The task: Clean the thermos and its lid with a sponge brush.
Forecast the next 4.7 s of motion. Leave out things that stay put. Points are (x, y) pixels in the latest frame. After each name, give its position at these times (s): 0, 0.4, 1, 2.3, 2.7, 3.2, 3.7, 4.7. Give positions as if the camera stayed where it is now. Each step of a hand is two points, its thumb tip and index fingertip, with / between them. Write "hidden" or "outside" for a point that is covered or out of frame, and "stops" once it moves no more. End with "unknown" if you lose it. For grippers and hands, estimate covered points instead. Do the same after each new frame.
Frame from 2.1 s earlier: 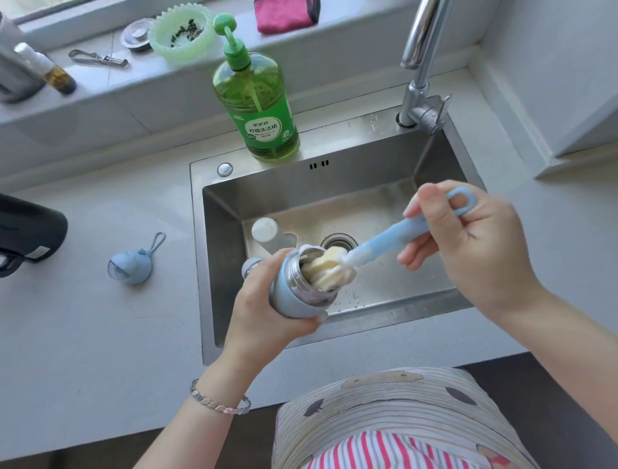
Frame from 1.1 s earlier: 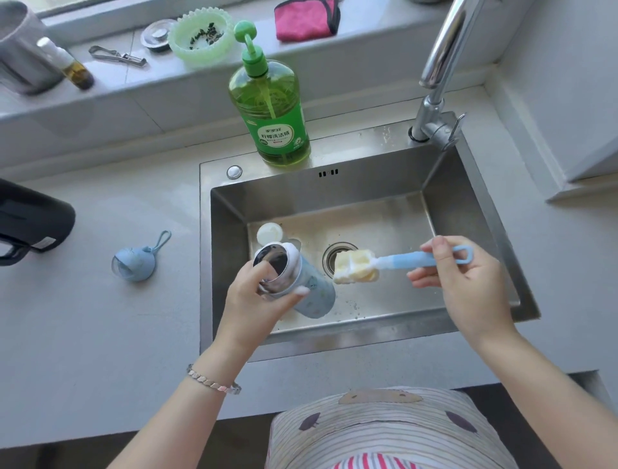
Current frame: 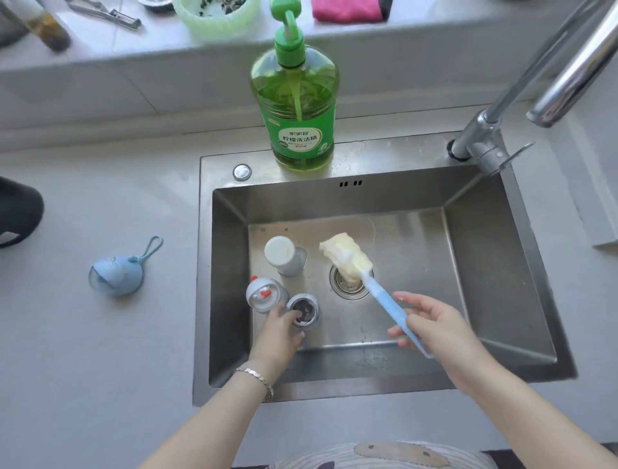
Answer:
blue thermos lid with loop: (118, 276) (107, 275) (134, 277) (342, 327) (331, 322) (313, 319) (325, 317) (339, 320)
yellow sponge brush with blue handle: (373, 286) (330, 280) (308, 301) (429, 365) (413, 363) (416, 414) (426, 392) (425, 385)
left hand: (301, 328)/(301, 309) (156, 288)/(125, 262) (151, 283)/(106, 276) (384, 366)/(352, 321) (381, 369)/(332, 314) (372, 379)/(316, 306) (372, 388)/(316, 308) (378, 374)/(334, 275)
right hand: (406, 322)/(389, 296) (359, 316)/(340, 304) (337, 332)/(320, 331) (447, 400)/(425, 356) (427, 400)/(406, 357) (426, 436)/(412, 433) (434, 424)/(419, 417) (441, 422)/(419, 408)

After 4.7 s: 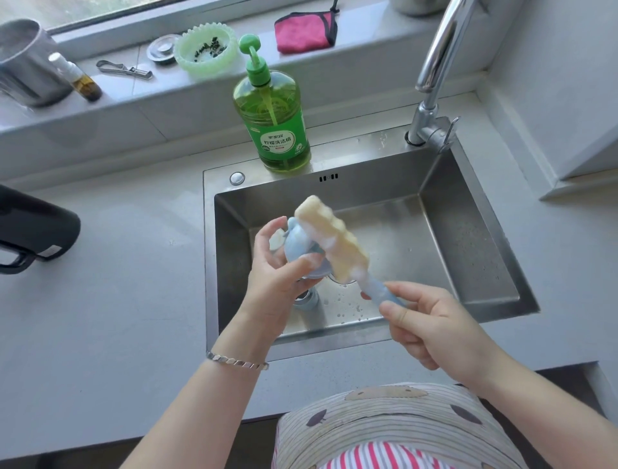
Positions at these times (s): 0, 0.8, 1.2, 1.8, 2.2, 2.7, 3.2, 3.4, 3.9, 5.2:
blue thermos lid with loop: (303, 249) (337, 279) (307, 264) (313, 258) (304, 254) (304, 249) (330, 254) (303, 258) (311, 249) (322, 262)
yellow sponge brush with blue handle: (362, 277) (375, 262) (374, 282) (377, 272) (376, 272) (382, 267) (387, 255) (376, 272) (378, 261) (376, 270)
left hand: (323, 265)/(295, 215) (359, 317)/(343, 272) (337, 293)/(310, 254) (348, 288)/(309, 248) (342, 280)/(315, 232) (333, 264)/(302, 228) (361, 281)/(319, 231) (354, 284)/(319, 231) (353, 275)/(308, 229) (333, 258)/(330, 246)
right hand: (376, 301)/(359, 293) (356, 292)/(351, 274) (389, 298)/(372, 268) (390, 290)/(369, 256) (388, 291)/(368, 256) (398, 289)/(382, 259) (397, 278)/(384, 248) (388, 296)/(363, 260) (393, 284)/(375, 251) (386, 289)/(377, 262)

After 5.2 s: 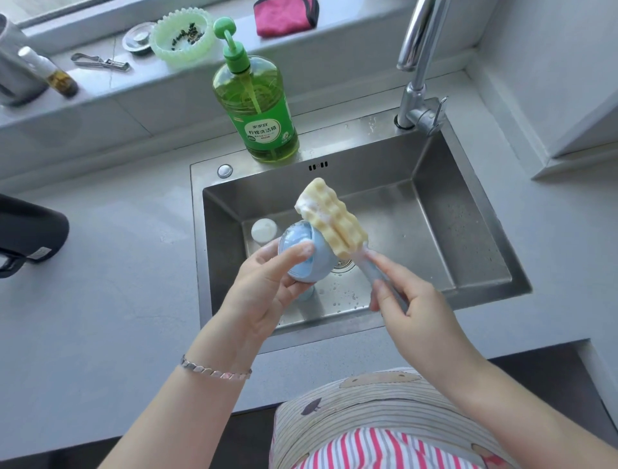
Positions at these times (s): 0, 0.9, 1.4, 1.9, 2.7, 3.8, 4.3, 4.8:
blue thermos lid with loop: (307, 252) (293, 236) (300, 245) (290, 245) (285, 227) (291, 266) stops
yellow sponge brush with blue handle: (360, 258) (362, 250) (370, 250) (366, 267) (374, 280) (396, 248) (374, 277) (370, 280)
left hand: (316, 248)/(315, 236) (293, 231)/(291, 219) (301, 244)/(293, 229) (273, 223)/(290, 233) (266, 204)/(286, 212) (319, 285)/(270, 225) (334, 290)/(291, 229) (330, 288)/(297, 238)
right hand: (372, 278)/(359, 250) (377, 277)/(356, 248) (389, 276)/(364, 243) (382, 289)/(366, 258) (389, 301)/(366, 268) (407, 263)/(395, 239) (383, 289)/(369, 268) (379, 298)/(367, 295)

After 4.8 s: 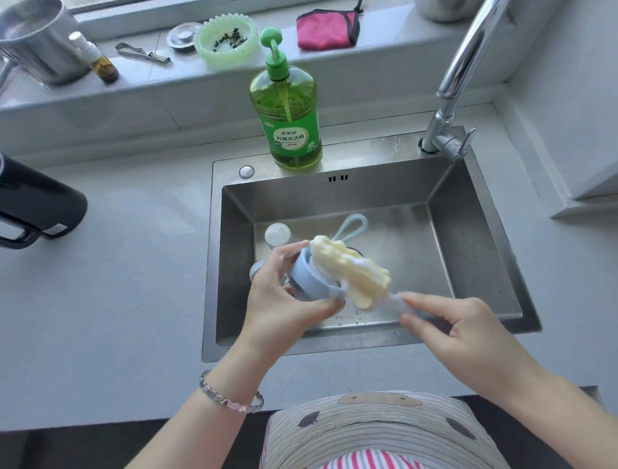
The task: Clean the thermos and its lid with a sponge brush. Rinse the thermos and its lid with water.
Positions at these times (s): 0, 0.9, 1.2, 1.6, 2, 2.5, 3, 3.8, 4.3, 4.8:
blue thermos lid with loop: (315, 276) (294, 261) (303, 262) (308, 268) (331, 233) (358, 195) (360, 192) (310, 253) (301, 260) (309, 253)
yellow sponge brush with blue handle: (389, 299) (390, 292) (394, 293) (380, 291) (426, 274) (466, 169) (474, 171) (420, 186) (421, 189) (431, 197)
chrome faucet lever handle: (460, 146) (460, 146) (460, 146) (460, 146) (460, 146) (473, 134) (470, 144) (463, 148) stops
left hand: (349, 301)/(320, 247) (322, 284)/(295, 237) (330, 286)/(304, 235) (337, 292)/(315, 241) (362, 247)/(334, 206) (387, 200)/(355, 173) (389, 200)/(357, 173) (341, 261)/(307, 227) (332, 270)/(299, 233) (333, 262)/(306, 228)
right hand: (395, 317)/(385, 313) (394, 308)/(383, 291) (401, 309)/(388, 289) (387, 300)/(379, 280) (432, 280)/(420, 268) (468, 155)/(468, 119) (476, 157)/(470, 139) (418, 186)/(413, 180) (402, 199)/(403, 184) (414, 202)/(414, 192)

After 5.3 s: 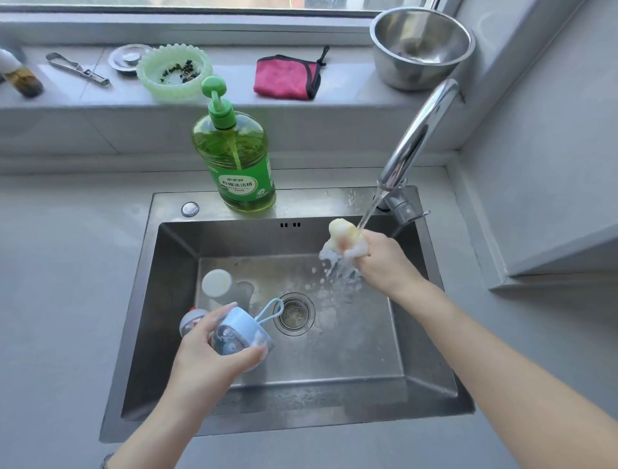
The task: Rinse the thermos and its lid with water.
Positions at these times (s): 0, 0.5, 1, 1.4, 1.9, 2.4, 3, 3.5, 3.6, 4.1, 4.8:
blue thermos lid with loop: (240, 336) (245, 338) (240, 344) (239, 342) (237, 356) (238, 330) outside hidden hidden hidden (490, 87)
yellow sponge brush with blue handle: (351, 244) (376, 272) (358, 240) (353, 248) (413, 328) (459, 357) hidden hidden hidden hidden hidden
left hand: (264, 350)/(243, 301) (267, 353)/(250, 305) (262, 359)/(244, 311) (269, 357)/(242, 310) (261, 378)/(243, 320) (268, 351)/(247, 294) (498, 23)/outside unknown
right hand: (342, 240)/(336, 256) (345, 219)/(332, 233) (328, 235)/(333, 233) (336, 231)/(358, 268) (381, 306)/(375, 255) (451, 318)/(415, 283) outside unknown

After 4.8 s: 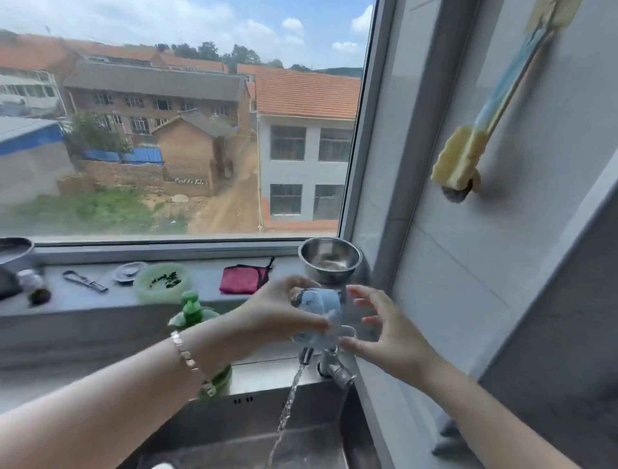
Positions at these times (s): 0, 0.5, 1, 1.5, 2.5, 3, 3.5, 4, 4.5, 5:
blue thermos lid with loop: (319, 317) (286, 426) (278, 414) (239, 434) (290, 425) (301, 428) (277, 422) (292, 423) outside outside
left hand: (338, 329)/(327, 296) (290, 425)/(287, 403) (271, 407)/(282, 399) (241, 427)/(240, 410) (278, 404)/(289, 412) (285, 401)/(293, 417) (281, 443)/(270, 406) (245, 448)/(251, 397) outside outside
right hand: (334, 340)/(340, 288) (302, 435)/(297, 425) (311, 417)/(310, 410) (274, 394)/(283, 429) (302, 400)/(293, 429) (312, 406)/(301, 412) (270, 453)/(283, 402) (279, 453)/(293, 407) outside outside

